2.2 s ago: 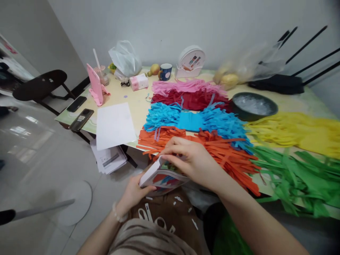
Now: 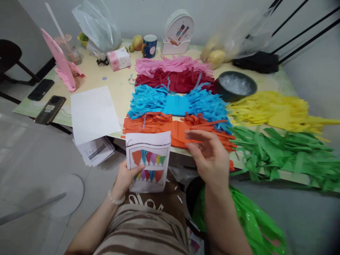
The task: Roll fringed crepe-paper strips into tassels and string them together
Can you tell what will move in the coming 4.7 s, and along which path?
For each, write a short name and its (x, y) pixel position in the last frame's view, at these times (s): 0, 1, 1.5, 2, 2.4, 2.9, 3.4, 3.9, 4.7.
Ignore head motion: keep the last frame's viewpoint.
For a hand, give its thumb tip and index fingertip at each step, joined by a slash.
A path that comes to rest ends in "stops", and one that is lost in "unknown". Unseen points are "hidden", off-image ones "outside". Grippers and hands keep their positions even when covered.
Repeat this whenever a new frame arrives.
tassel garland packet with printed card: (148, 163) (153, 169) (152, 173) (151, 175) (151, 175) (151, 178) (152, 180) stops
left hand: (146, 166)/(142, 162) (137, 151)/(133, 141) (134, 148)/(133, 147) (135, 148)/(133, 136) (136, 152)/(136, 141) (135, 151)/(140, 147) (143, 153)/(145, 148) (142, 152)/(145, 153) (135, 159)/(143, 157)
right hand: (181, 146)/(184, 133) (176, 152)/(181, 150) (178, 153)/(174, 152) (176, 152)/(175, 143) (174, 154)/(172, 151) (175, 154)/(167, 150) (170, 156)/(163, 153) (171, 155)/(163, 154) (166, 165)/(162, 161)

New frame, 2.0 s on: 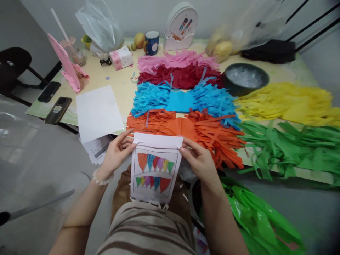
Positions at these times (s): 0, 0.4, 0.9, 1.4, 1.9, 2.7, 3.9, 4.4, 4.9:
tassel garland packet with printed card: (154, 171) (154, 171) (154, 174) (155, 176) (155, 177) (154, 177) (102, 160) stops
clear plastic sleeve: (100, 113) (100, 113) (100, 113) (100, 113) (100, 113) (100, 113) (94, 118) stops
left hand: (137, 144)/(136, 133) (138, 148)/(139, 138) (138, 147)/(142, 143) (145, 149)/(147, 144) (144, 148)/(148, 149) (137, 155)/(145, 153) (110, 146)/(114, 147) stops
right hand: (179, 148)/(178, 139) (176, 150)/(175, 148) (177, 150)/(169, 146) (172, 152)/(166, 149) (174, 150)/(166, 150) (169, 161)/(164, 156) (120, 128)/(115, 128) (118, 121)/(112, 120) (119, 120)/(113, 120)

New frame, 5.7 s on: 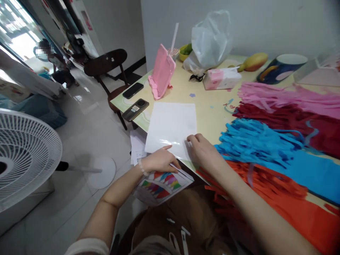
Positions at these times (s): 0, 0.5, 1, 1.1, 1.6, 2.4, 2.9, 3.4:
clear plastic sleeve: (173, 133) (173, 132) (174, 131) (174, 131) (174, 130) (174, 129) (174, 129) (180, 132)
right hand: (195, 147)/(187, 143) (195, 145)/(187, 142) (196, 143)/(188, 139) (196, 143)/(188, 140) (193, 141)/(187, 140) (192, 142)/(186, 140) (192, 142)/(186, 140) (216, 145)/(220, 135)

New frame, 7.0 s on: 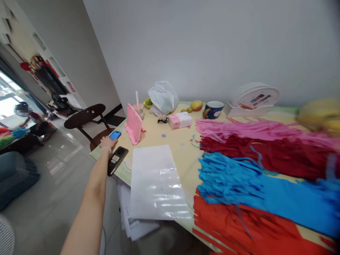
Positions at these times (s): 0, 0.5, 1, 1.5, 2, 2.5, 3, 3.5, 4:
orange fringed crepe-paper strip: (276, 234) (276, 234) outside (310, 249) (312, 252) outside (259, 206) (128, 158) outside
left hand: (117, 139)/(109, 138) (123, 132)/(115, 126) outside outside outside outside (289, 239)/(294, 238) (135, 182)/(130, 196) outside

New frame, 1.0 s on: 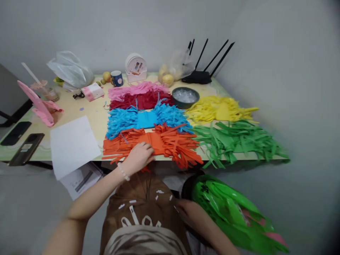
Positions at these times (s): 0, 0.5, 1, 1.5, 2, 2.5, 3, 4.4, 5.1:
orange fringed crepe-paper strip: (154, 142) (152, 140) (153, 141) (155, 141) (134, 132) (23, 138) (128, 154) (145, 146) (144, 143)
left hand: (154, 158)/(152, 154) (154, 155)/(151, 154) (152, 151)/(151, 151) (151, 147)/(151, 149) (124, 137)/(126, 135) (8, 146)/(6, 158) (111, 167)/(113, 169) (120, 160)/(126, 151) (127, 151)/(118, 157)
right hand: (175, 200)/(173, 202) (162, 152)/(161, 153) (162, 149)/(162, 150) (162, 150)/(159, 148) (155, 146)/(152, 146) (185, 138)/(182, 137) (122, 166)/(109, 149) (159, 145)/(147, 154) (143, 147)/(150, 148)

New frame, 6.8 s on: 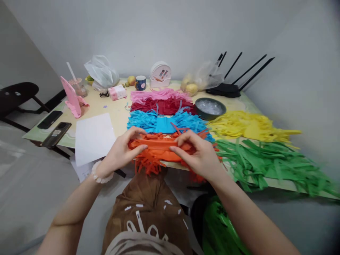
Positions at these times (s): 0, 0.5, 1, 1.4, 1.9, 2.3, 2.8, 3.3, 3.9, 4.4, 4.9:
orange fringed crepe-paper strip: (159, 147) (159, 149) (159, 150) (160, 150) (159, 150) (158, 149) (157, 159) (153, 148) (163, 139) (157, 142) (152, 145)
left hand: (147, 146)/(145, 139) (147, 144)/(148, 143) (146, 146)/(146, 150) (150, 149)/(149, 145) (149, 147)/(150, 146) (146, 149)/(149, 148) (154, 161)/(159, 161) (147, 156)/(156, 154) (156, 141)/(165, 136) unknown
right hand: (171, 146)/(173, 147) (172, 148)/(171, 146) (174, 148)/(169, 149) (172, 147)/(166, 143) (172, 147)/(169, 145) (171, 147)/(167, 147) (167, 162)/(160, 166) (155, 155)/(155, 164) (162, 138)/(157, 139) (204, 93)/(201, 97) unknown

